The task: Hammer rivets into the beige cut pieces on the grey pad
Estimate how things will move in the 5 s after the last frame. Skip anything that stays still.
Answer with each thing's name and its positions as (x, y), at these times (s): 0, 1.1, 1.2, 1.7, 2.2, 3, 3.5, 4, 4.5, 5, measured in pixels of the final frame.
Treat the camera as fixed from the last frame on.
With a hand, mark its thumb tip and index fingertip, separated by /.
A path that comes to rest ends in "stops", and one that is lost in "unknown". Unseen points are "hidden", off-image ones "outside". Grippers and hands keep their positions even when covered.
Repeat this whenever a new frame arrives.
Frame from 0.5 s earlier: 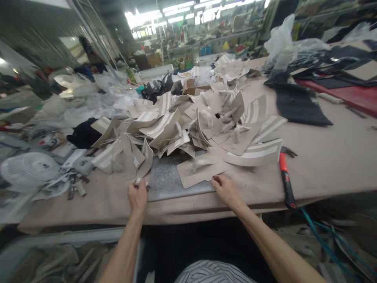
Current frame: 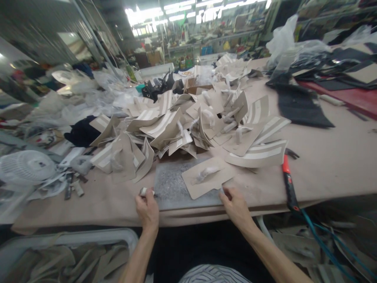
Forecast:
small metal punch with white wrap: (145, 193) (150, 200) (156, 199) (172, 180) (195, 170) (197, 171) (197, 171) (200, 173) stops
beige cut piece with wrapped handle: (207, 175) (213, 229) (222, 227) (205, 198) (209, 201) stops
claw hammer with red and black handle: (288, 177) (288, 177) (288, 177) (288, 177) (288, 177) (288, 176) (289, 173) (277, 177) (255, 185) (256, 153)
left hand: (149, 189)/(149, 194) (154, 198)/(147, 193) (158, 198)/(153, 193) (179, 181)/(174, 176) (201, 172)/(195, 167) (202, 173)/(196, 169) (202, 174)/(198, 169) (203, 177)/(203, 173) stops
right hand: (221, 192)/(220, 190) (235, 237)/(211, 226) (242, 235)/(217, 221) (211, 202)/(197, 198) (210, 203)/(197, 196) (280, 177)/(290, 178) (283, 157)/(283, 162) unknown

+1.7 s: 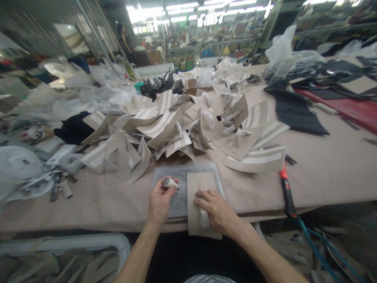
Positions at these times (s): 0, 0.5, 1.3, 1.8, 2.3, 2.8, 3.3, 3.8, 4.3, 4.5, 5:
small metal punch with white wrap: (170, 183) (193, 174) (196, 175) (196, 175) (198, 176) (199, 176) (200, 176) (200, 178) (200, 177) (201, 177) (197, 166)
claw hammer with red and black handle: (286, 183) (286, 183) (287, 182) (289, 180) (278, 185) (259, 194) (266, 161) (231, 191) (251, 187) (262, 197) (262, 197)
left hand: (176, 185)/(171, 179) (200, 176)/(194, 171) (201, 177)/(195, 172) (201, 177)/(196, 173) (202, 181)/(202, 177) (202, 182)/(203, 177) (202, 182)/(203, 179) (202, 183)/(204, 180) (203, 184)/(204, 173) (204, 183)/(205, 175) (202, 168)/(202, 167)
right hand: (210, 208)/(195, 203) (208, 209)/(195, 201) (279, 183)/(288, 184) (282, 164)/(282, 168) unknown

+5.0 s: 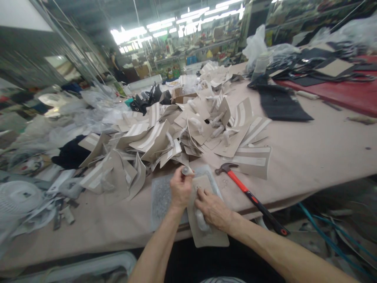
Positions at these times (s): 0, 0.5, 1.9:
small metal punch with white wrap: (187, 171) (163, 175) (192, 180)
beige cut piece with wrapped handle: (206, 212) (213, 203) (206, 213)
claw hammer with red and black handle: (247, 193) (247, 193) (236, 185)
left hand: (192, 173)/(192, 171) (170, 176)/(166, 172) (197, 183)/(194, 179)
right hand: (203, 207)/(197, 204) (207, 196)/(206, 188) (231, 192)/(235, 187)

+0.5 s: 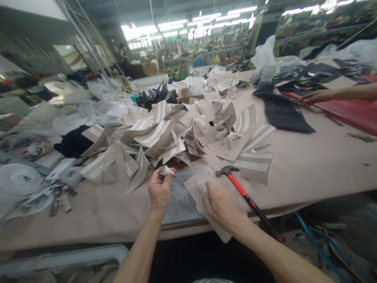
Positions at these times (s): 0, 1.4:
small metal punch with white wrap: (166, 171) (193, 179)
beige cut piece with wrapped handle: (213, 203) (206, 212)
claw hammer with red and black handle: (246, 197) (238, 187)
left hand: (173, 172)/(169, 169) (199, 182)/(196, 178)
right hand: (208, 196)/(207, 188) (232, 194)/(235, 189)

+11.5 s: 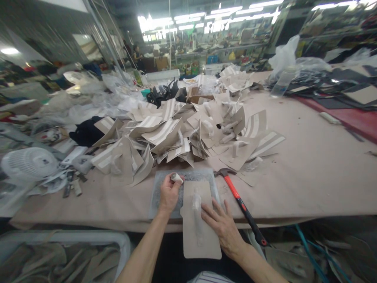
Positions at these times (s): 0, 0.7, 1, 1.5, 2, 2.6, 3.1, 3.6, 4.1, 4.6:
small metal punch with white wrap: (176, 178) (190, 179) (192, 180) (196, 181) (196, 182) (196, 182) (176, 169) (189, 178) (190, 176) (194, 180)
beige cut piece with wrapped handle: (200, 219) (202, 211) (202, 211) (202, 211) (202, 211) (202, 211) (198, 213) (209, 211) (204, 211) (205, 210)
claw hammer with red and black handle: (239, 200) (235, 195) (237, 197) (239, 187) (241, 180) (241, 190) (248, 197) (248, 197) (248, 197) (245, 192)
left hand: (181, 179)/(179, 176) (194, 179)/(192, 177) (195, 182)/(193, 177) (197, 186)/(199, 182) (197, 186)/(200, 183) (198, 186)/(199, 184) (183, 169)/(180, 168) (196, 181)/(192, 176) (196, 177)/(195, 175) (199, 181)/(198, 179)
right hand: (206, 230)/(199, 214) (231, 210)/(232, 196) (237, 201)/(236, 197) (230, 189)/(234, 197) (235, 182)/(237, 189) (237, 191)/(237, 186) (204, 205)/(201, 204) (211, 200)/(213, 188) (200, 203)/(202, 192) (230, 196)/(237, 189)

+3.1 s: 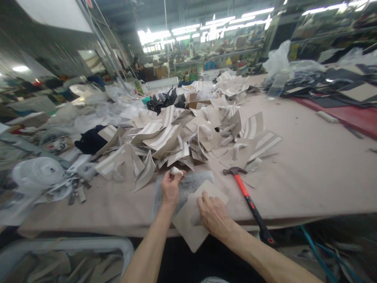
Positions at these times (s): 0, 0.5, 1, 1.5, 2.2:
small metal punch with white wrap: (176, 171) (188, 180) (190, 178) (195, 181) (198, 184)
beige cut piece with wrapped handle: (199, 215) (209, 212) (205, 212) stops
claw hammer with red and black handle: (247, 197) (247, 197) (247, 197) (244, 191) (238, 185)
left hand: (182, 172)/(180, 171) (195, 183)/(192, 178) (195, 179)/(195, 177) (198, 183)/(197, 180) (200, 188)/(202, 186)
right hand: (205, 206)/(201, 205) (211, 201)/(212, 189) (201, 204)/(203, 194) (230, 196)/(236, 189) (231, 186)/(234, 195)

